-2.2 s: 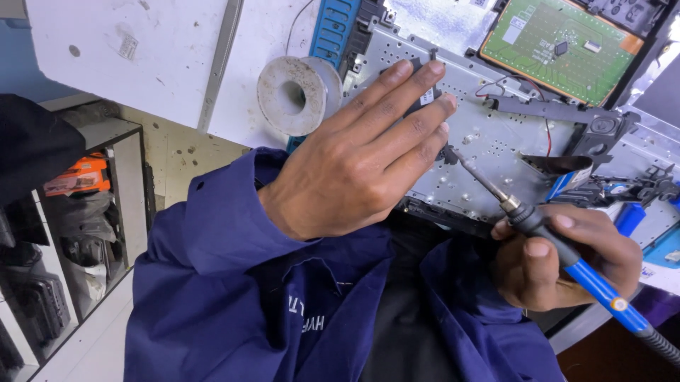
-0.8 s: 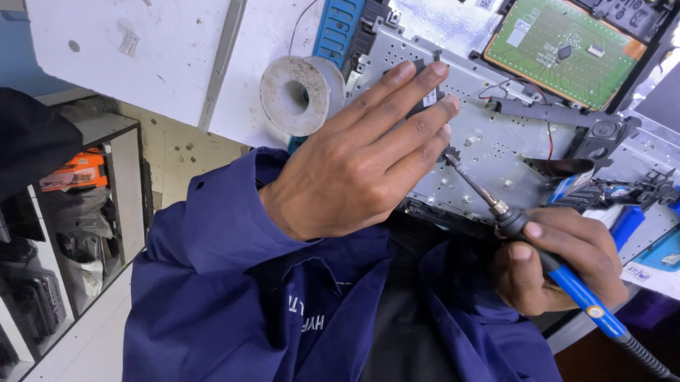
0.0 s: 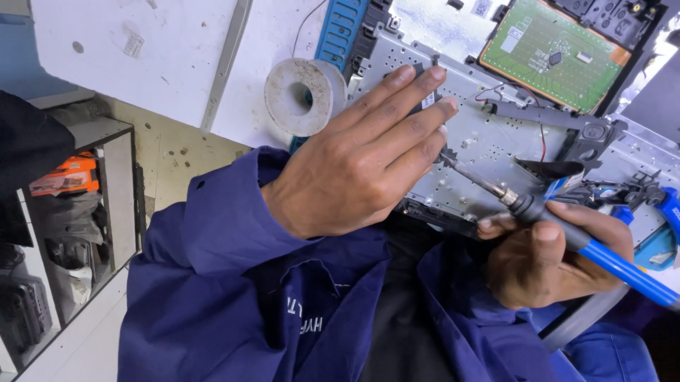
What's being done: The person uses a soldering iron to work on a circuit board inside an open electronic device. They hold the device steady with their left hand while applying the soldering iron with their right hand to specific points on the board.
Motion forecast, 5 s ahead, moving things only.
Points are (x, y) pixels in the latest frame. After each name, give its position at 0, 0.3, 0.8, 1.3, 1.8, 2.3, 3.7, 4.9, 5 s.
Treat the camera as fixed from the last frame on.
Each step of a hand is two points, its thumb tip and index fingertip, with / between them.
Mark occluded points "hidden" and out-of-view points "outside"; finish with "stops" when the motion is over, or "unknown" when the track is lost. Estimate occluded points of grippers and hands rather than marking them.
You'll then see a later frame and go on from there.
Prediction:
blue soldering iron with black grip: (565, 232) (562, 226) (563, 226) (565, 224) (575, 233) (549, 245) (537, 248) (563, 240) (562, 241)
left hand: (439, 143)/(445, 125) (436, 142)/(443, 128) (438, 141)/(444, 128) (438, 141)/(443, 127) (437, 142)/(443, 127) (435, 141)/(443, 127) (441, 143)/(448, 127) (429, 138)/(472, 115) (433, 136)/(473, 108)
right hand: (550, 221)/(557, 214) (545, 211)/(556, 208) (545, 210)/(556, 207) (547, 212)/(558, 208) (560, 227)/(571, 215) (531, 230)/(546, 220) (516, 229)/(527, 220) (545, 237)/(560, 221) (540, 227)/(558, 223)

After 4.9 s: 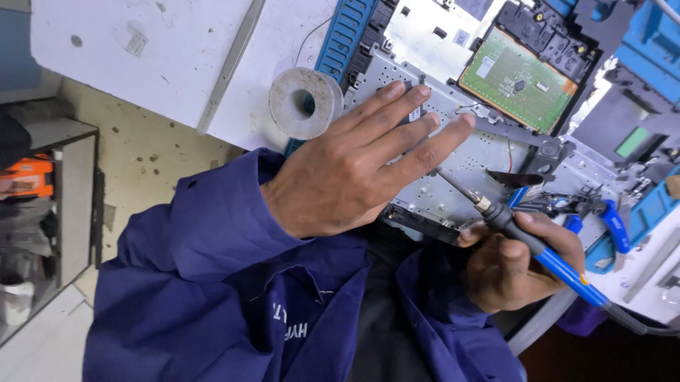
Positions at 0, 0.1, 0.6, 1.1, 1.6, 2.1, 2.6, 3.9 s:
blue soldering iron with black grip: (527, 242) (527, 242) (513, 238) (515, 243) (515, 240) (524, 245) (522, 239) (519, 244)
black plastic piece with white label: (414, 117) (410, 120) (400, 125) (400, 126) (400, 123) (405, 123) stops
right hand: (513, 238)/(524, 226) (508, 230)/(522, 227) (512, 229)/(504, 215) (517, 231)/(507, 218) (509, 234)/(507, 216) (516, 234)/(522, 223) (520, 228)/(514, 220) (516, 233)/(515, 225)

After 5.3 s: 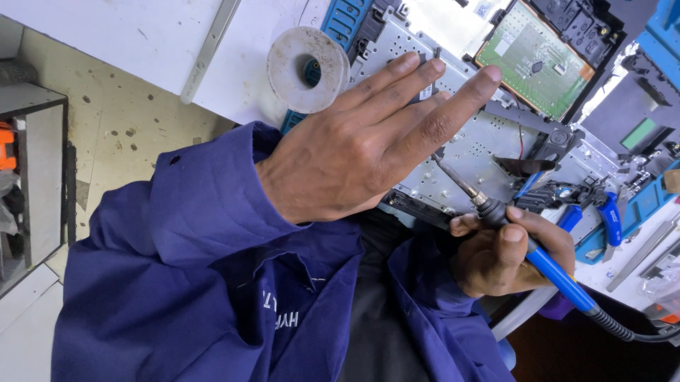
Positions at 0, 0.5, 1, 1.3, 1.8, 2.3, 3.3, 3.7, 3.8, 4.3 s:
blue soldering iron with black grip: (521, 241) (523, 242) (523, 239) (520, 240) (521, 237) (525, 241) (547, 250) (561, 258) (558, 257) (586, 259)
black plastic piece with white label: (425, 94) (425, 94) (425, 93) (425, 94) (425, 94) (423, 94) (426, 97) (454, 97) (466, 97) (449, 98)
left hand: (439, 122)/(482, 93) (441, 123)/(483, 96) (440, 122)/(480, 96) (440, 122)/(482, 96) (440, 123)/(482, 92) (439, 119)/(482, 93) (430, 133)/(475, 109) (456, 170)/(466, 154) (462, 172)/(466, 161) (408, 106)/(469, 109)
right hand: (515, 228)/(517, 221) (517, 229)/(517, 220) (519, 230)/(520, 219) (517, 228)/(520, 219) (519, 226)/(518, 216) (516, 226)/(521, 219) (545, 238)/(545, 229) (562, 246)/(551, 236) (561, 246)/(550, 232) (591, 257)/(587, 231)

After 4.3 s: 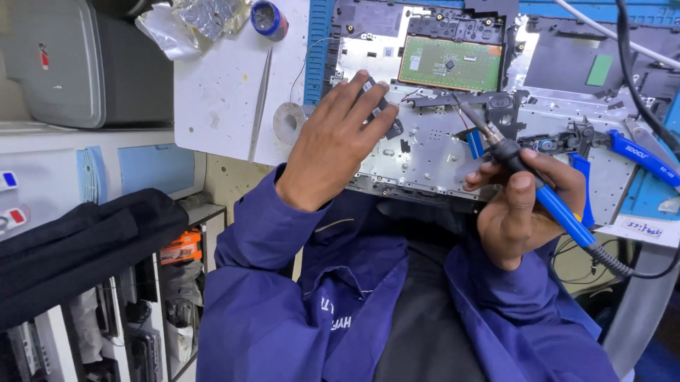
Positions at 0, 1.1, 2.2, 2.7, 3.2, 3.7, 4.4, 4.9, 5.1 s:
blue soldering iron with black grip: (531, 181) (485, 186) (466, 176) (466, 176) (469, 177) (468, 178) (471, 178) (471, 180) (467, 177)
black plastic piece with white label: (378, 106) (373, 120) (364, 122) stops
left hand: (359, 121)/(390, 107) (372, 123)/(382, 115) (364, 127)/(371, 125) stops
right hand: (522, 175)/(530, 160) (458, 173)/(474, 166) (443, 165)/(458, 160) (446, 166)/(459, 161) (450, 166)/(463, 160) (448, 168)/(462, 162) (451, 168)/(466, 162) (452, 170)/(467, 164) (447, 167)/(462, 162)

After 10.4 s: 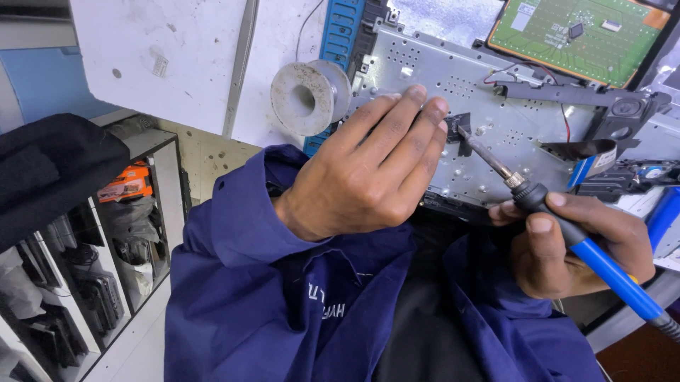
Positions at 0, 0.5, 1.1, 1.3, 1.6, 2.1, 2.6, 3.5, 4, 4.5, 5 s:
blue soldering iron with black grip: (565, 229) (568, 229) (573, 226) (573, 227) (586, 236) (573, 229) (571, 233) (572, 230) (569, 230) stops
right hand: (541, 211)/(555, 198) (539, 211)/(555, 198) (551, 211)/(571, 202) (553, 211)/(572, 202) (569, 214)/(584, 212) (553, 214)/(572, 202) (554, 215)/(575, 207) (547, 219)/(562, 203) (545, 211)/(566, 196) stops

